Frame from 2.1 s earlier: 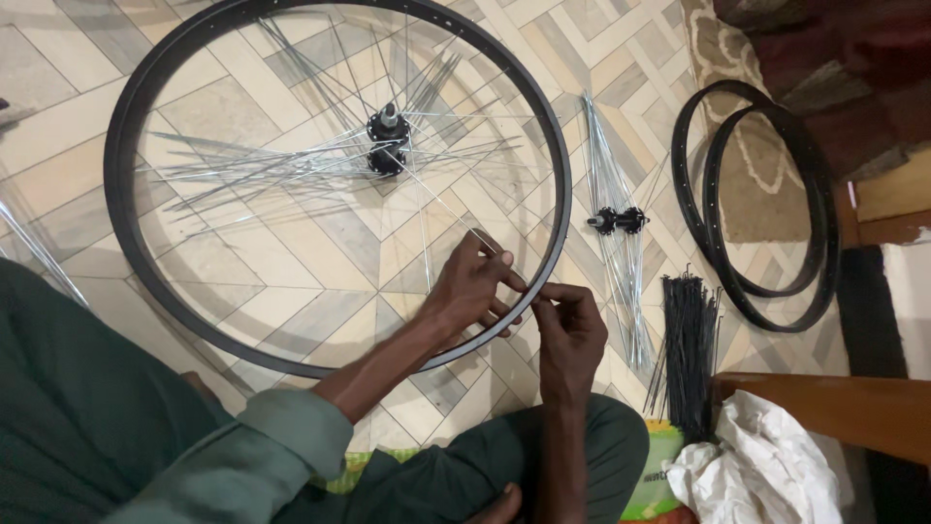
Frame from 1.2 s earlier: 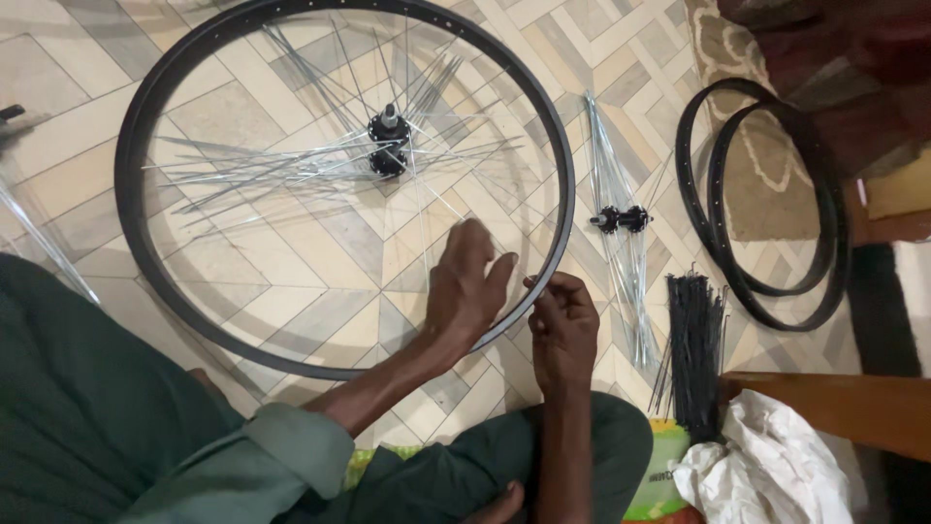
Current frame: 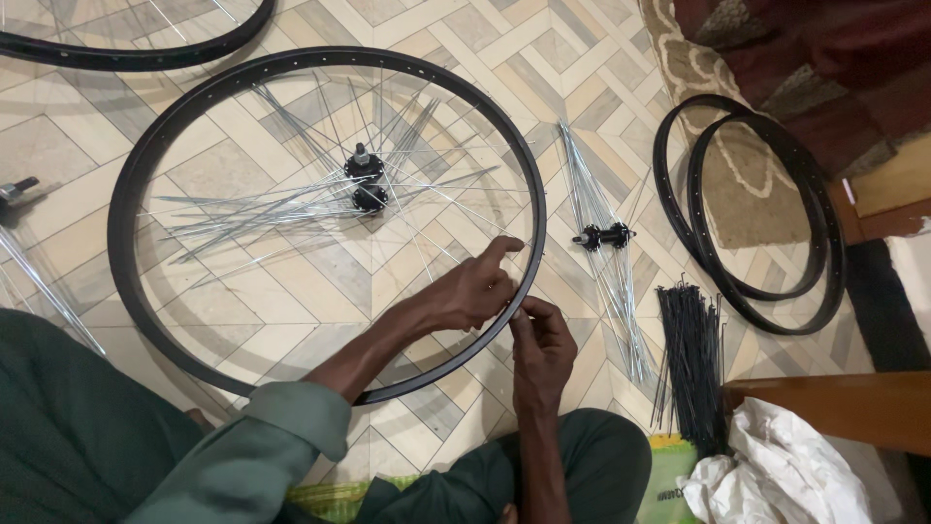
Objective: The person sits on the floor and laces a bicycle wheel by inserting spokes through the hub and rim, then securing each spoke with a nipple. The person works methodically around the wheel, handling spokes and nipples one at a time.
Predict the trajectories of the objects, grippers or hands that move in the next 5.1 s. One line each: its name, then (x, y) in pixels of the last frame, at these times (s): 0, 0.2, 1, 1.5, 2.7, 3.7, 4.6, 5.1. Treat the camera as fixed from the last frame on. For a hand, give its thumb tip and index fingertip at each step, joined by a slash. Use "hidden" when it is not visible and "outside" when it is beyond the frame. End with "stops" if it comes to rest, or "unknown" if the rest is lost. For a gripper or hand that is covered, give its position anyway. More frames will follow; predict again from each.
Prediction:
left hand: (507, 285)/(514, 246) (508, 288)/(518, 252) (486, 311)/(480, 308) (488, 281)/(479, 285) (490, 282)/(479, 286) (506, 297)/(511, 278) (509, 294)/(522, 266) (508, 303)/(521, 258)
right hand: (517, 313)/(519, 303) (516, 312)/(517, 303) (550, 310)/(541, 304) (538, 322)/(530, 310) (514, 324)/(519, 317) (511, 323)/(518, 304) (512, 326)/(523, 305) (511, 324)/(516, 311)

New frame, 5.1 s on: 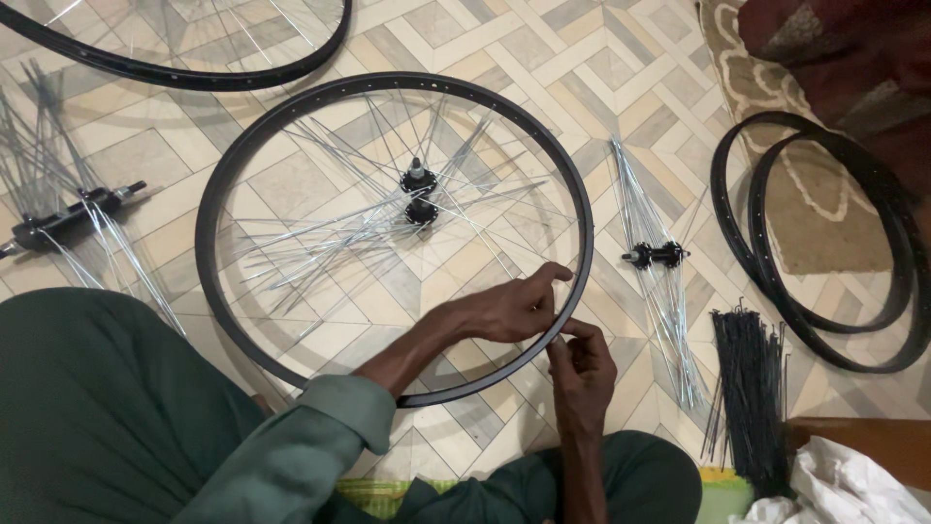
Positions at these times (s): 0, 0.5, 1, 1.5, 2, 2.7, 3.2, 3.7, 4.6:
left hand: (551, 316)/(565, 273) (410, 262)/(414, 225) (385, 250)/(383, 242) (476, 293)/(470, 290) (410, 196)/(414, 177) (445, 241)/(446, 246) (370, 222)/(376, 197) (392, 247)/(389, 238) (528, 293)/(518, 300)
right hand: (553, 339)/(559, 326) (553, 337)/(557, 320) (549, 335)/(553, 320) (559, 332)/(571, 322) (560, 331)/(572, 325) (565, 336)/(579, 327) (564, 335)/(578, 325) (567, 337)/(581, 325) (593, 327)/(585, 314)

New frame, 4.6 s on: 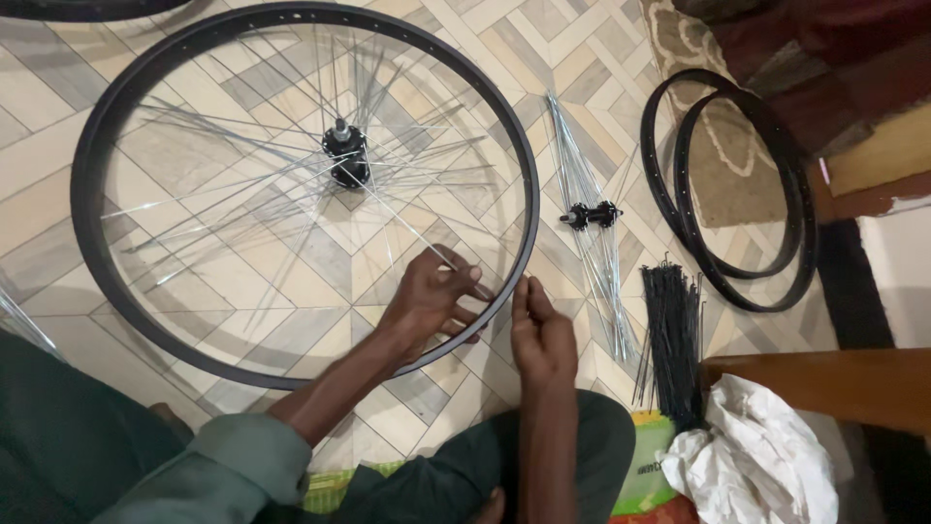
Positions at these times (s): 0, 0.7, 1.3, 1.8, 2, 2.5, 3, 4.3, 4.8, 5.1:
left hand: (479, 265)/(467, 271) (473, 256)/(461, 257) (478, 258)/(464, 260) (478, 250)/(462, 255) (477, 253)/(462, 256) (481, 257)/(450, 269) (503, 273)/(508, 248) (506, 273)/(514, 243) (444, 294)/(433, 294) (483, 266)/(472, 274)
right hand: (541, 293)/(532, 279) (520, 304)/(521, 290) (510, 302)/(516, 293) (508, 305)/(514, 295) (508, 302)/(515, 295) (507, 296)/(509, 285) (507, 298)/(511, 281) (508, 299)/(511, 289) (512, 299)/(514, 291) (523, 310)/(522, 299)

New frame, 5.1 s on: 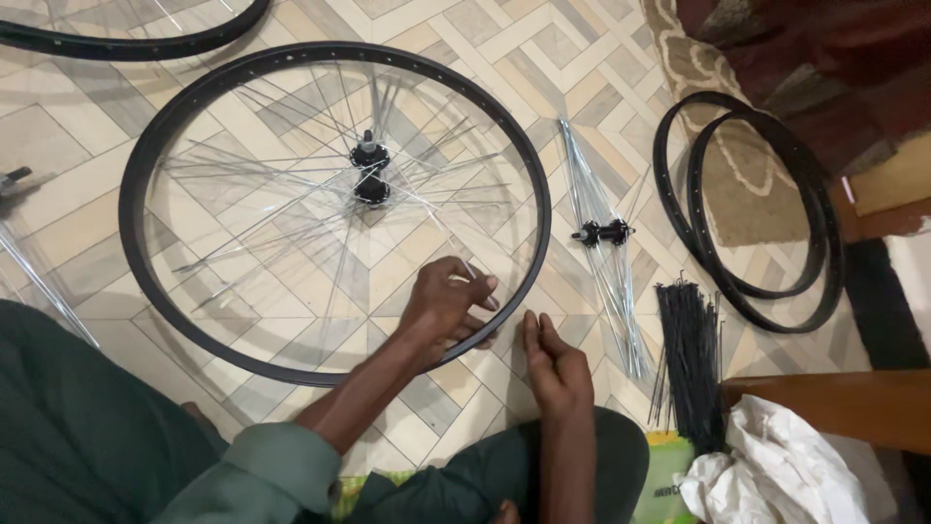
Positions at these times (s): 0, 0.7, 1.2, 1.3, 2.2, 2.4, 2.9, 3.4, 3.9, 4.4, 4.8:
left hand: (493, 275)/(483, 284) (489, 260)/(482, 272) (489, 261)/(479, 271) (488, 262)/(478, 272) (512, 293)/(524, 258) (507, 286)/(523, 254) (511, 289)/(527, 250) (509, 292)/(527, 248) (504, 290)/(524, 253) (443, 267)/(454, 241) (350, 215)/(348, 164)
right hand: (535, 323)/(533, 313) (530, 316)/(531, 300) (511, 317)/(515, 314) (513, 315)/(518, 312) (512, 311)/(521, 297) (511, 313)/(523, 299) (509, 313)/(520, 299) (512, 317)/(518, 303) (510, 317)/(516, 304) (510, 315)/(519, 299) (519, 309)/(533, 290)

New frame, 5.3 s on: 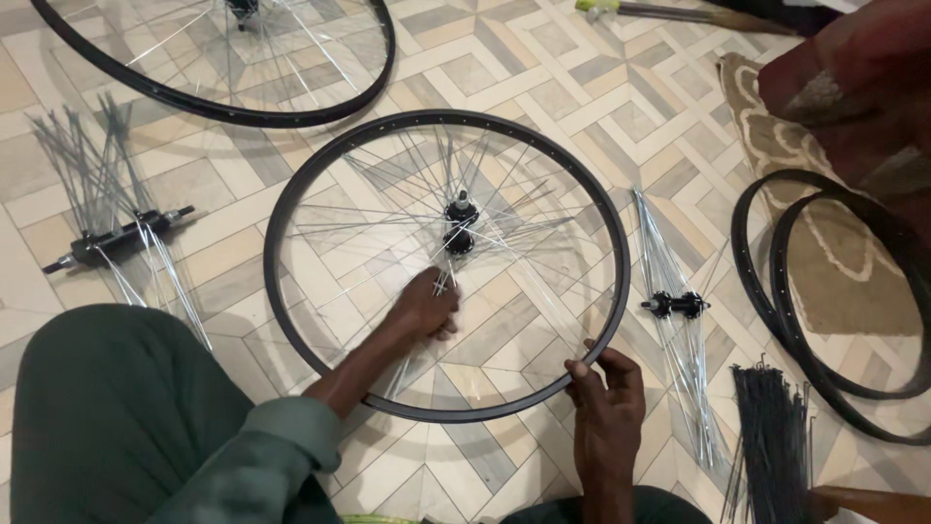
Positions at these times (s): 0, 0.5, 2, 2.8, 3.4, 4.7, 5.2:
partly laced black bicycle wheel with silver spokes: (457, 239) (458, 239) (469, 242) (469, 250) (480, 255) stops
left hand: (455, 293)/(444, 290) (452, 283)/(441, 262) (472, 283)/(453, 283) (451, 284)/(447, 289) (424, 271)/(427, 256) (435, 292)/(439, 247) (465, 264)/(477, 230)
right hand: (580, 366)/(595, 353) (584, 351)/(603, 335) (625, 338)/(638, 328) (624, 344)/(636, 338) (633, 355)/(640, 346) (632, 358)/(641, 352) (632, 364)/(641, 358)

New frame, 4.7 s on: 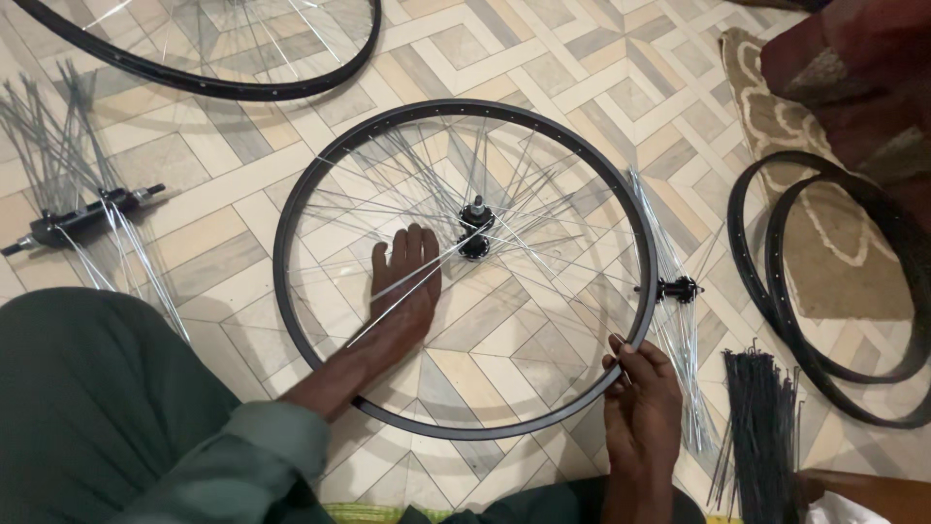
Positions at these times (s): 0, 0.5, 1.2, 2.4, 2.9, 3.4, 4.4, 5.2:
left hand: (421, 281)/(426, 234) (453, 253)/(466, 216) (430, 249)/(438, 231) (481, 269)/(492, 274) (511, 271)/(510, 271) (459, 271)/(480, 263) (561, 337)/(562, 349) (572, 329)/(567, 341)
right hand: (626, 351)/(635, 344) (625, 357)/(634, 350) (618, 353)/(627, 345) (621, 339)/(633, 321) (614, 335)/(630, 316) (612, 334)/(628, 315) (637, 338)/(632, 318) outside/(718, 523)

